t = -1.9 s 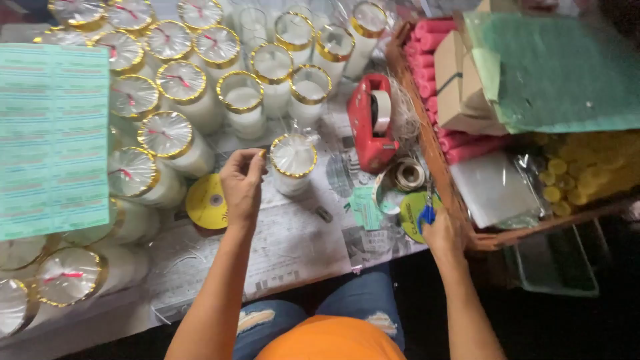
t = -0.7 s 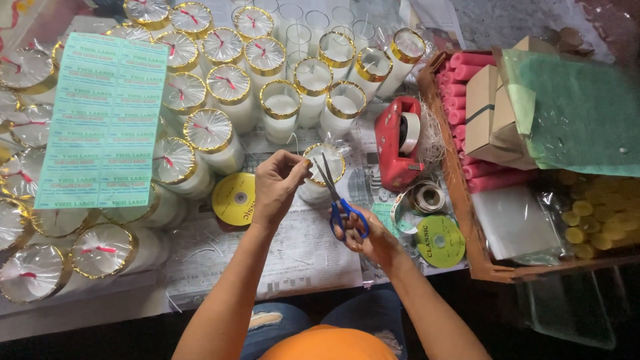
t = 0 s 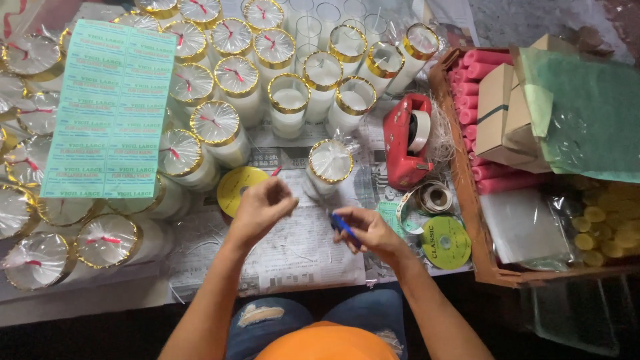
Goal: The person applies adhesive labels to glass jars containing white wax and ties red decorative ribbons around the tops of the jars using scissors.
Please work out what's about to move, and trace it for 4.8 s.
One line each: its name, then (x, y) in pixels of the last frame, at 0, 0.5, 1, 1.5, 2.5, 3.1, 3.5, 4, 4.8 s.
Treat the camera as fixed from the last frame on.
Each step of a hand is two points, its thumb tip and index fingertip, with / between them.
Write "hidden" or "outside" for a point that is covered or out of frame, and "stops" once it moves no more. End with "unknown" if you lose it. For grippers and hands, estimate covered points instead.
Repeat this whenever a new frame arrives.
blue-handled scissors: (335, 219) (296, 227) (303, 234) stops
yellow ribbon spool: (243, 192) (244, 192) (243, 193) (245, 193) (223, 215) stops
red ribbon: (276, 172) (276, 172) (279, 205) (283, 247) hidden (323, 212) (339, 202) (335, 165) (275, 230)
left hand: (295, 202)/(292, 198) (239, 220)/(239, 211) (240, 201)/(249, 198) (238, 201)/(248, 199) (217, 217)/(223, 221) (328, 215)/(333, 215) (331, 204)/(332, 207) (323, 166)/(321, 162) (319, 156)/(326, 150)
right hand: (343, 227)/(334, 214) (316, 242)/(317, 239) (270, 178)/(271, 175) (330, 256)/(331, 258) unknown

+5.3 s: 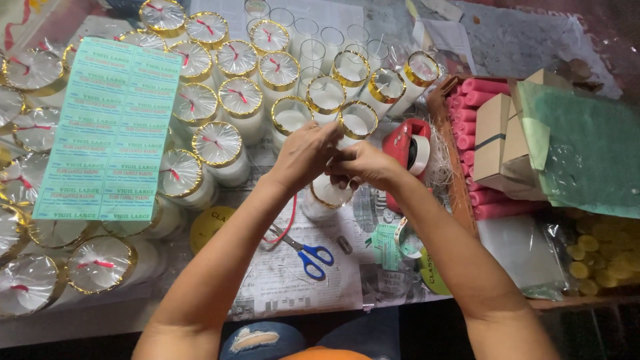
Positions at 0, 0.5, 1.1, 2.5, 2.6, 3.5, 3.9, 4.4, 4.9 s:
blue-handled scissors: (305, 251) (305, 251) (305, 251) (305, 251) (304, 260) (366, 286) (341, 229) (329, 216) (332, 215)
red ribbon: (290, 220) (337, 158) (288, 224) (288, 224) (288, 224) (282, 231) stops
left hand: (334, 149)/(334, 140) (331, 174)/(327, 176) (330, 178)/(331, 167) (337, 210)/(348, 155) (343, 206)/(340, 153) (315, 173)/(312, 173) (309, 172)/(308, 173) stops
right hand: (327, 168)/(328, 171) (335, 172)/(333, 169) (331, 175)/(334, 171) (314, 266)/(321, 258) (315, 270)/(318, 263) (368, 285)/(347, 267) (345, 221)/(332, 224) (331, 200)/(328, 217) (330, 197)/(325, 212)

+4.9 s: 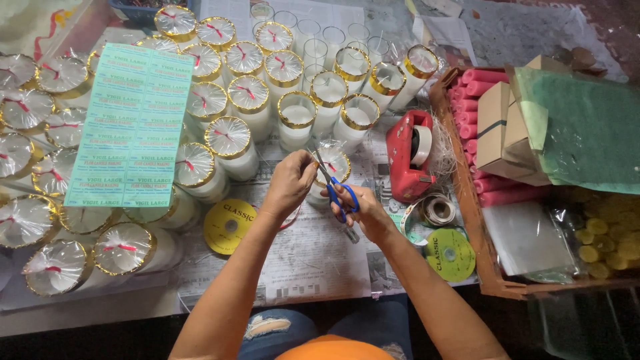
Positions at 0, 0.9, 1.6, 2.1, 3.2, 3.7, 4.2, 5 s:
blue-handled scissors: (333, 186) (394, 195) (362, 175) (357, 173) (351, 172) (351, 166) (328, 249) (314, 241)
left hand: (314, 164)/(313, 167) (337, 168)/(329, 145) (338, 154)/(338, 150) (339, 154)/(339, 152) (340, 154)/(341, 154) (343, 143)/(343, 141) (253, 221)/(260, 220) (339, 198)/(310, 158)
right hand: (335, 183)/(330, 199) (391, 213)/(387, 193) (369, 191)/(366, 165) (361, 189)/(356, 164) (359, 180)/(349, 157) (361, 178)/(349, 156) (337, 260)/(342, 251) (334, 197)/(349, 157)

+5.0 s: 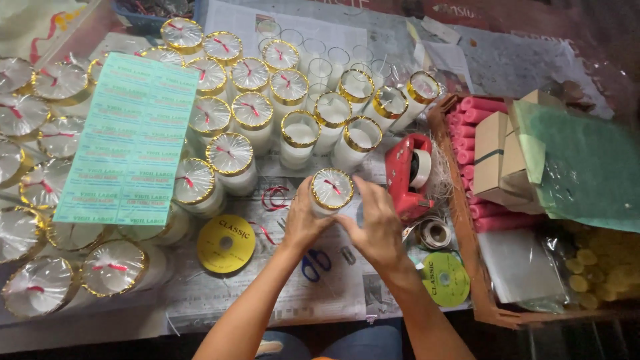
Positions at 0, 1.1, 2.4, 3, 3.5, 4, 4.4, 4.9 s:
cellophane-wrapped candle jar: (330, 194) (383, 171) (294, 131) stops
open gold-rimmed candle jar: (298, 139) (300, 135) (340, 188) stops
small green label: hidden hidden hidden hidden (388, 241) (390, 222) (353, 231) (377, 237)
left hand: (339, 218)/(313, 176) (319, 155)/(275, 123) (354, 206)/(327, 167) (321, 218)/(302, 185) (312, 230)/(299, 198) (330, 238)/(325, 219) (350, 239)/(347, 234) (353, 212)/(327, 179)
right hand: (337, 219)/(354, 180) (369, 180)/(398, 136) (352, 159)/(358, 125) (390, 248)/(388, 241) (391, 228)/(391, 232) (403, 216)/(403, 210) (370, 234)/(374, 223) (395, 243)/(395, 240)

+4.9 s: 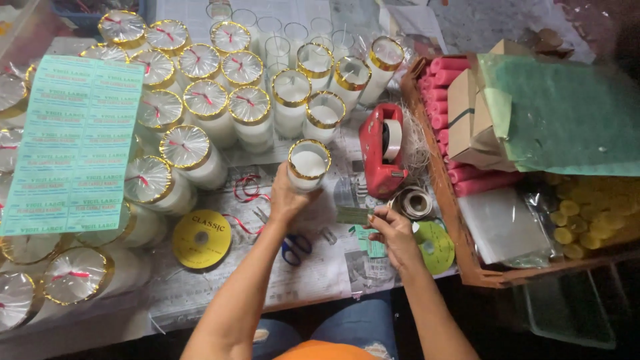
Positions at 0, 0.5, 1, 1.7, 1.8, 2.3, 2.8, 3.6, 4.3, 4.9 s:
open gold-rimmed candle jar: (308, 167) (307, 182) (311, 182) (301, 182) (303, 182) (305, 184) (302, 186) (298, 189) (305, 190) (300, 186)
small green label: (352, 215) (322, 207) (316, 202) (306, 201) (308, 201) (310, 203) (309, 206) (301, 208) (329, 201) (326, 193)
left hand: (323, 192)/(294, 163) (301, 181)/(315, 179) (318, 205)/(308, 176) (313, 204)/(298, 182) (314, 204)/(299, 182) (317, 204)/(303, 181) (315, 207)/(299, 185) (299, 209)/(298, 189) (322, 212)/(304, 193) (326, 205)/(308, 185)
right hand: (371, 218)/(371, 215) (341, 199)/(344, 198) (331, 198)/(334, 197) (401, 169)/(402, 166) (401, 167)/(400, 164) (391, 188)/(391, 189) (335, 197)/(337, 201) (336, 208)/(336, 190) (402, 166)/(402, 163) (396, 188)/(396, 190)

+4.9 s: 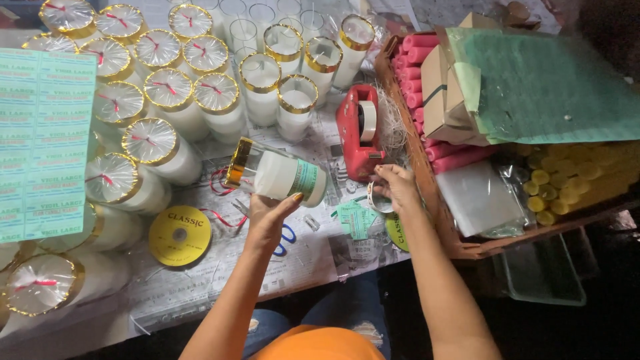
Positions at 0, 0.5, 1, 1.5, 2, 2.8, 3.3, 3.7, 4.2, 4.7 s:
open gold-rimmed candle jar: (277, 174) (270, 170) (258, 175) (254, 173) (282, 162) (293, 169) stops
small green label: (305, 180) (304, 173) (298, 172) (288, 170) hidden hidden hidden hidden hidden hidden
roll of picture stickers: (381, 195) (381, 195) (381, 195) (381, 195) (381, 195) (381, 195) (413, 169) (432, 163) (455, 156) (440, 162)
left hand: (305, 192)/(286, 173) (307, 194)/(279, 162) (296, 195)/(271, 163) (289, 187)/(267, 168) (303, 187)/(277, 152) (311, 225)/(310, 218) (372, 221)/(372, 215) (390, 211)/(388, 209) (394, 208)/(396, 204) (401, 222)/(402, 219)
right hand: (376, 170)/(377, 172) (323, 183)/(319, 193) (304, 182)/(309, 195) (290, 188)/(296, 202) (321, 221)/(325, 223) (409, 219)/(411, 213) (391, 205)/(392, 205) (397, 199)/(396, 197) (403, 200)/(404, 197) (438, 201)/(435, 200)

